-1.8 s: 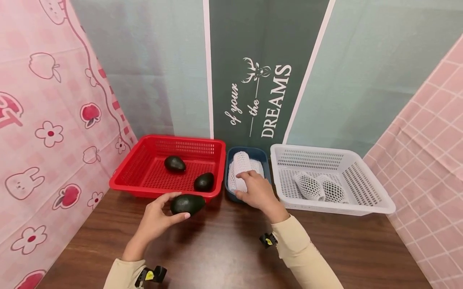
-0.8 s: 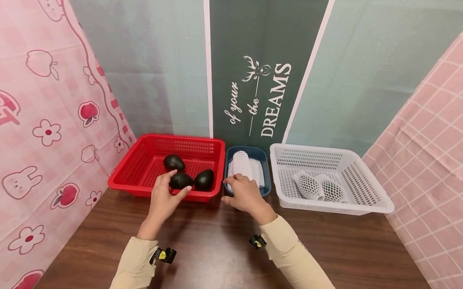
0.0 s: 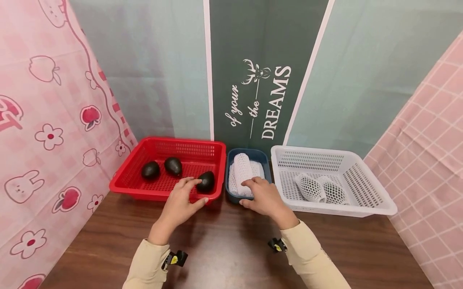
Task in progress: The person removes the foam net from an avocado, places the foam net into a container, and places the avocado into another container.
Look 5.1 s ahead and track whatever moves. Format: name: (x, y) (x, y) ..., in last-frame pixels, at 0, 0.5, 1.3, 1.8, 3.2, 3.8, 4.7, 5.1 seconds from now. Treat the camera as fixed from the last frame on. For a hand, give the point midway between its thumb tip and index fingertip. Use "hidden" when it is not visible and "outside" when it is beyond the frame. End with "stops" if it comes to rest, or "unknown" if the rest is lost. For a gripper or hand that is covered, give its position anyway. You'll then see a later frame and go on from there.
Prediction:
dark green avocado: (310, 189) (310, 189) (310, 189) (310, 189) (308, 184) (308, 185) (309, 175) (309, 175)
white foam net: (309, 187) (309, 187) (309, 187) (309, 187) (306, 183) (306, 183) (307, 174) (306, 174)
left hand: (207, 192) (227, 196) (245, 203) (251, 205) (271, 218) (270, 228) (268, 216) (268, 215)
right hand: (246, 195) (265, 190) (293, 187) (305, 185) (316, 183) (311, 186) (313, 176) (313, 176)

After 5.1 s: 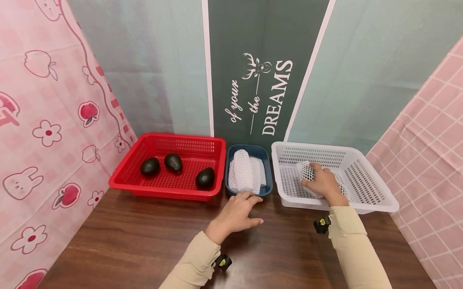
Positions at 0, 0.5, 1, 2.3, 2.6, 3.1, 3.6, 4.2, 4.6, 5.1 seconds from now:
dark green avocado: (309, 173) (307, 172) (303, 174) (289, 183) (282, 185) (275, 191) (267, 199) (255, 210) (252, 213) (244, 215)
white foam net: (307, 172) (304, 171) (301, 172) (285, 181) (279, 183) (273, 189) (263, 198) (251, 208) (248, 212) (240, 214)
left hand: (267, 212) (260, 214) (246, 214) (229, 217) (224, 217) (219, 218) (214, 218) (209, 218) (205, 218) (197, 218)
right hand: (314, 173) (314, 173) (309, 175) (294, 183) (290, 185) (284, 191) (274, 200) (262, 211) (258, 214) (250, 216)

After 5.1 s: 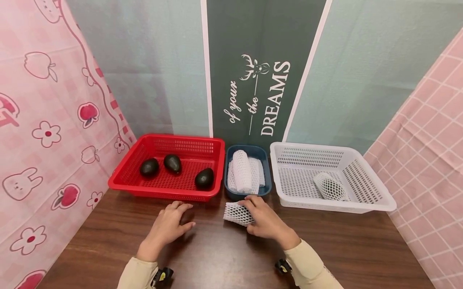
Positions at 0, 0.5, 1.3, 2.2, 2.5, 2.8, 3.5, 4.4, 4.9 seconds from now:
left hand: (196, 218) (196, 219) (209, 216) (224, 214) (226, 214) (230, 213) (236, 213) stops
right hand: (249, 216) (248, 216) (255, 215) (264, 214) (265, 215) (266, 214) (265, 216) (266, 218) (268, 220)

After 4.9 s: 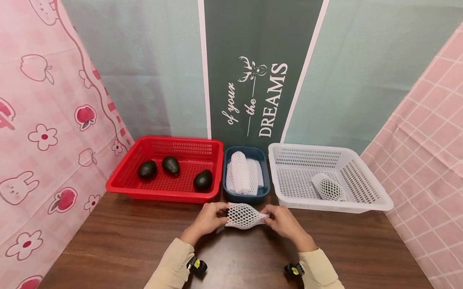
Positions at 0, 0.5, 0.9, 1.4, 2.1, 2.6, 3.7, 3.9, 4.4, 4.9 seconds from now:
dark green avocado: (242, 216) (238, 215) (237, 215) (236, 216) (235, 216) (236, 216) (230, 214) (230, 214) (226, 215) (218, 216)
white foam net: (245, 216) (245, 215) (246, 215) (247, 217) (248, 217) (247, 217) (247, 216) (247, 216) (252, 217) (261, 214)
left hand: (233, 216) (233, 216) (233, 216) (233, 217) (233, 218) (238, 217) (237, 216) (236, 216) (230, 217) (221, 218)
right hand: (267, 221) (269, 221) (270, 220) (271, 222) (264, 219) (257, 219) (261, 219) (261, 218) (268, 218) (276, 217)

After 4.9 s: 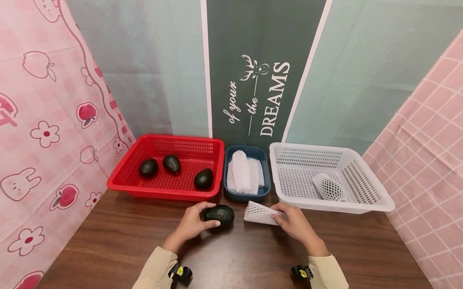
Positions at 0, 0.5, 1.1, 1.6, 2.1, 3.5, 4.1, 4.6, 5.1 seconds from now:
dark green avocado: (218, 215) (218, 216) (208, 215) (203, 214) (197, 212) (190, 207) (191, 201) (191, 191) (189, 182)
white foam net: (261, 214) (261, 212) (262, 203) (267, 186) (265, 169) stops
left hand: (222, 217) (220, 217) (211, 217) (204, 217) (199, 215) (193, 209) (193, 203) (191, 193) (191, 183)
right hand: (276, 216) (277, 216) (279, 206) (283, 188) (279, 172) (264, 172) (246, 179) (237, 182) (230, 184)

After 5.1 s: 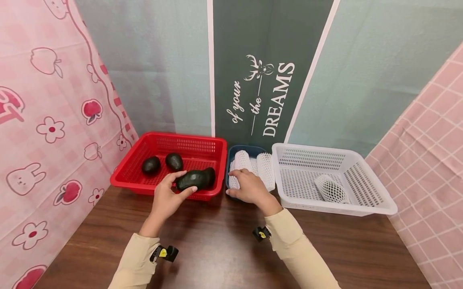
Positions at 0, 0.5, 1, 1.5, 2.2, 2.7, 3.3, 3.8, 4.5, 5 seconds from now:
dark green avocado: (192, 181) (191, 176) (191, 173) stops
left hand: (193, 181) (194, 176) (195, 177) (203, 182) (218, 186) (229, 187) (242, 190) (251, 194) (261, 202) (268, 206)
right hand: (232, 184) (226, 183) (226, 183) (234, 185) (248, 189) (259, 187) (278, 185) (291, 184) (303, 185) (313, 185)

